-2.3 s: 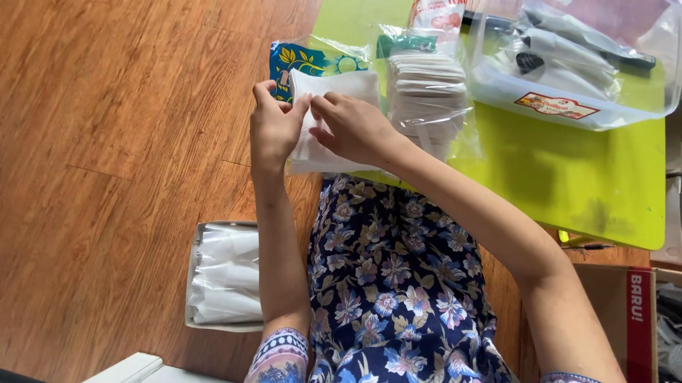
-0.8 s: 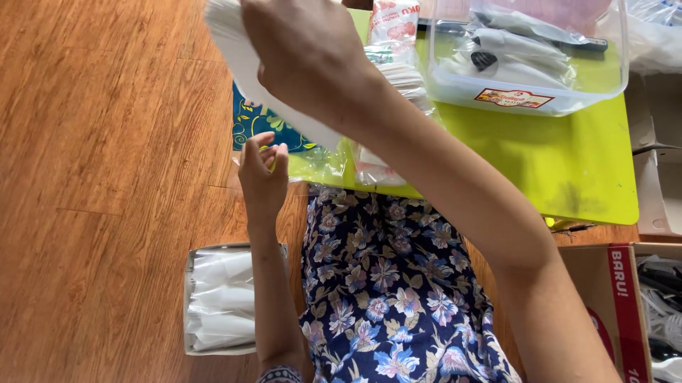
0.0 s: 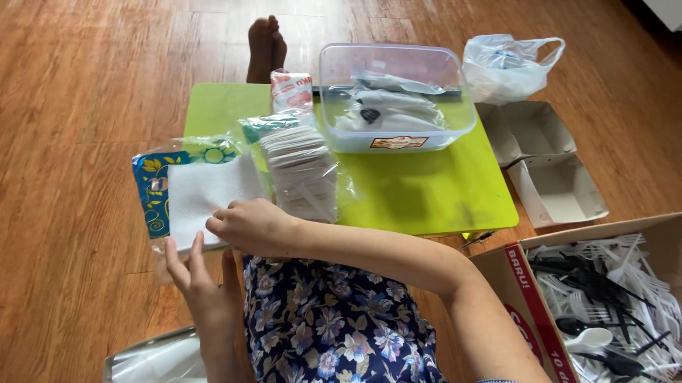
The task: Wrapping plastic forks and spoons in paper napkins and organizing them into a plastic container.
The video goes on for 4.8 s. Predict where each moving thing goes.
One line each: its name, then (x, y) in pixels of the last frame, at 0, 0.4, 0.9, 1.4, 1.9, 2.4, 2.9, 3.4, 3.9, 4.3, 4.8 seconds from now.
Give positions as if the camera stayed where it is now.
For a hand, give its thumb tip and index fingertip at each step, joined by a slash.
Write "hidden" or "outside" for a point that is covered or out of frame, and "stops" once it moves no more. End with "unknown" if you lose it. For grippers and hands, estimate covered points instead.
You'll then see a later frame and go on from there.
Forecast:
single white paper napkin: hidden hidden hidden hidden (206, 201) (204, 251) (340, 196) (417, 186) (412, 189) (414, 190) (412, 198)
left hand: (229, 251)/(201, 233) (238, 256)/(222, 247) (241, 260)/(222, 241) (245, 266)/(220, 246) (246, 264)/(228, 245) (192, 319)/(214, 292) (324, 245)/(329, 200) (412, 230)/(416, 202) (413, 237)/(412, 216) (410, 239)/(424, 219) (404, 242)/(412, 221)
right hand: (228, 234)/(220, 228) (234, 242)/(232, 235) (225, 236)/(233, 235) (227, 238)/(237, 238) (224, 231)/(224, 222) (224, 292)/(229, 286) (368, 246)/(363, 236) (430, 215)/(424, 211) (424, 225)/(423, 207) (427, 227)/(426, 213) (593, 240)/(587, 230)

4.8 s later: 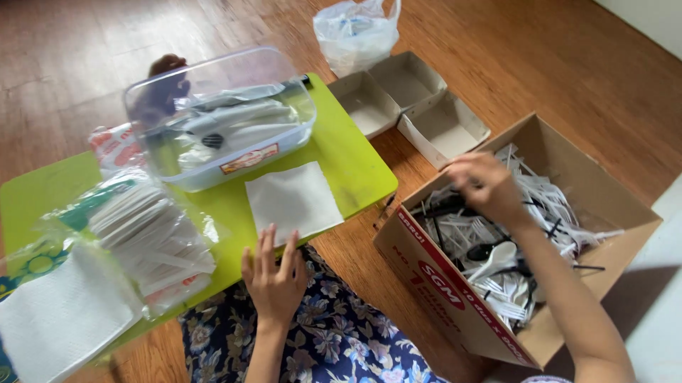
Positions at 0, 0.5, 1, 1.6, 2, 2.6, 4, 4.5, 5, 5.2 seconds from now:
black plastic spoon: hidden hidden hidden hidden hidden hidden (468, 192) (469, 193) (475, 189) (483, 189)
left hand: (300, 252)/(295, 230) (464, 218)/(473, 200) (441, 219)/(437, 212) (441, 218)/(439, 210) (444, 215)/(442, 210) (450, 210)/(447, 206) (456, 221)/(450, 213) (454, 218)/(452, 197) (474, 202)/(458, 200) (474, 203)/(458, 204)
right hand: (457, 177)/(449, 170) (533, 189)/(534, 185) (506, 209)/(507, 204) (519, 209)/(519, 200) (512, 213)/(514, 200) (513, 199)/(512, 194) (486, 198)/(482, 191) (493, 197)/(490, 191) (519, 164)/(513, 152) (531, 157)/(535, 135)

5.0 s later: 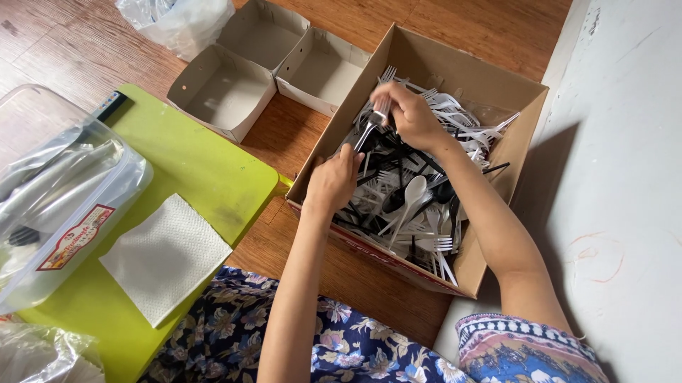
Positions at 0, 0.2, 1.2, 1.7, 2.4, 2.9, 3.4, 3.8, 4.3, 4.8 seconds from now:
black plastic spoon: (360, 143) (366, 140) (374, 114) (370, 147) (377, 149) (378, 166) (368, 161) stops
clear plastic fork: (368, 130) (369, 137) (360, 132) (356, 140) (370, 160) (372, 170) (368, 166) stops
left hand: (363, 158)/(351, 161) (363, 160)/(349, 168) (347, 157)/(356, 152) (358, 167)/(356, 178) (366, 177)/(369, 177) (380, 193)/(378, 192) (378, 198)/(370, 194) (374, 188)/(363, 182) (372, 184)/(367, 173) (370, 186)/(363, 172)
right hand: (388, 99)/(375, 89) (390, 90)/(385, 62) (406, 82)/(402, 80) (377, 105)/(366, 111) (371, 105)/(365, 124) (373, 108)/(362, 125) (372, 105)/(355, 128) (376, 102)/(357, 121) (370, 110)/(360, 128) (364, 114)/(359, 120)

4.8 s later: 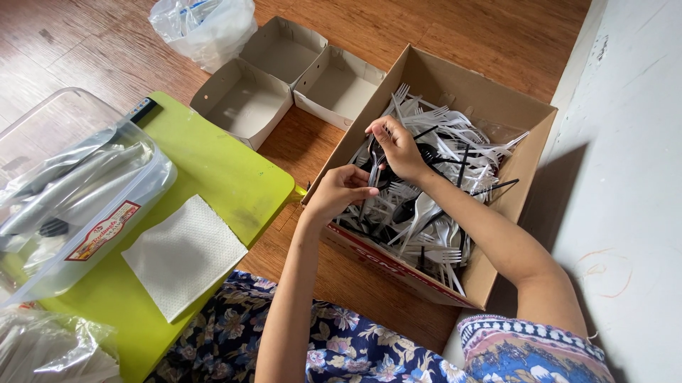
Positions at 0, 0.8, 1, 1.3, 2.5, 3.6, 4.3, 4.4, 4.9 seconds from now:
black plastic spoon: (374, 170) (355, 150) (358, 149) (360, 152) (160, 267) (154, 282) stops
clear plastic fork: (373, 172) (358, 148) (361, 147) (362, 149) (160, 267) (154, 282) stops
left hand: (377, 192)/(371, 179) (360, 176)/(351, 166) (359, 177)/(350, 165) (360, 173)/(354, 159) (218, 290)/(204, 279) (199, 303)/(189, 293) (197, 307)/(189, 294) (197, 309)/(189, 293) (195, 314)/(185, 294)
right hand: (374, 124)/(369, 129) (351, 167)/(356, 159) (351, 169)/(355, 162) (354, 160)/(358, 155) (194, 253)/(190, 250) (201, 265)/(183, 257) (206, 259)/(176, 253) (204, 263)/(175, 254) (193, 268)/(179, 253)

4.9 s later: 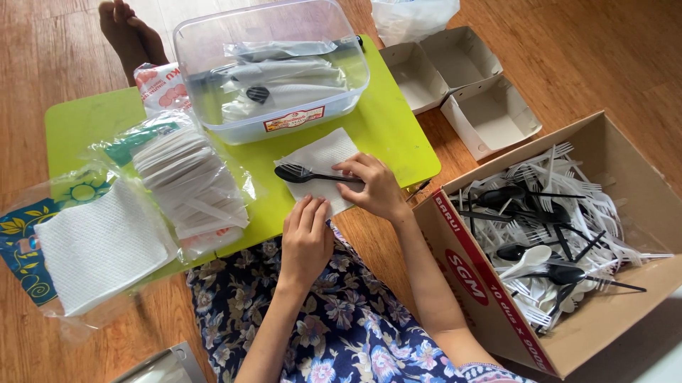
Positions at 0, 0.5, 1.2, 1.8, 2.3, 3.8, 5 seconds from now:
single white paper napkin: (322, 174) (321, 174) (322, 174) (326, 176) (336, 185) stops
black plastic spoon: (313, 176) (314, 174) (315, 175) (314, 178) (328, 186) (324, 182) (324, 181)
clear plastic fork: (313, 176) (314, 174) (315, 175) (314, 178) (328, 186) (324, 182) (324, 181)
left hand: (325, 223)/(330, 203) (325, 222)/(328, 204) (325, 221)/(328, 204) (331, 225)/(332, 209) (331, 218)/(327, 190) (313, 186)/(314, 182) (320, 185)/(317, 178)
right hand: (336, 188)/(335, 170) (338, 183)/(336, 173) (335, 186)/(334, 174) (391, 167)/(395, 154) (362, 229)/(350, 211) (350, 215)/(340, 209) (346, 217)/(338, 211)

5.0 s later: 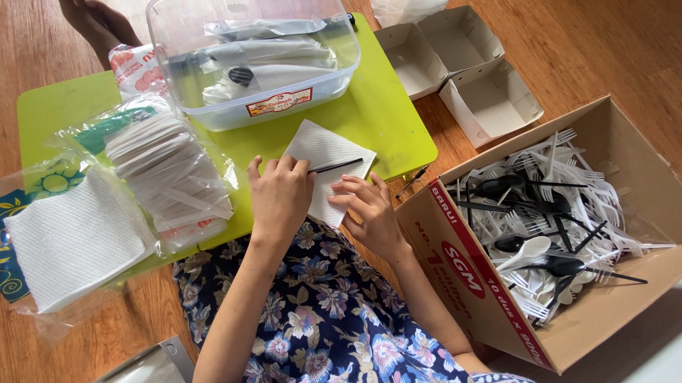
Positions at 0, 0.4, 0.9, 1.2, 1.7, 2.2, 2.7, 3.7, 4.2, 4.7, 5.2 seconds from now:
single white paper napkin: (327, 171) (326, 172) (320, 172) (320, 172) (324, 166) (324, 168) (325, 157) (324, 152) (326, 150) stops
left hand: (310, 175)/(307, 168) (306, 178)/(309, 167) (250, 209)/(248, 192) (282, 233)/(282, 220) (313, 181)/(319, 159) (303, 180)/(312, 172) (303, 182)/(313, 173) (314, 176)/(304, 150) (301, 170)/(303, 164) (310, 184)/(316, 167) (328, 197)/(315, 174)
right hand: (339, 209)/(329, 202) (339, 209)/(330, 203) (339, 210)/(330, 196) (340, 214)/(334, 206) (341, 212)/(338, 208) (344, 212)/(340, 208) (342, 183)/(337, 178) (328, 172)/(327, 167) (329, 179)/(325, 166) (332, 180)/(326, 167) (336, 182)/(329, 168)

